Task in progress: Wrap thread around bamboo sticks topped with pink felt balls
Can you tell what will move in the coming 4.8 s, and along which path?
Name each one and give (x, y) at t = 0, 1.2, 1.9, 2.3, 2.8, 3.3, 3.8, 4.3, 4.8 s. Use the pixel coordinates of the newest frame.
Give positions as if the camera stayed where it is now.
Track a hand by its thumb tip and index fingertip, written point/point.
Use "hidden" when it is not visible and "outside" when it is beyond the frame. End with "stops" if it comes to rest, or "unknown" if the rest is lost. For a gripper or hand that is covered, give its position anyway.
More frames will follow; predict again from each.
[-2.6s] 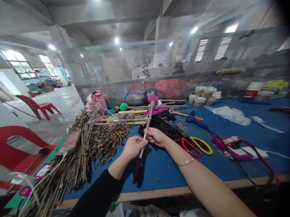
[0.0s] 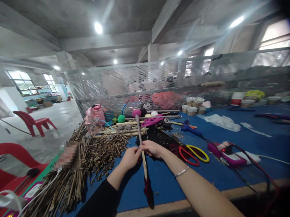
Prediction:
left hand: (143, 148)/(142, 155) (143, 148)/(142, 156) (146, 151)/(141, 159) (147, 150)/(148, 155) (148, 151)/(145, 153) (146, 152)/(147, 152) (149, 153)/(151, 151) (150, 154)/(148, 154) (145, 150)/(147, 152)

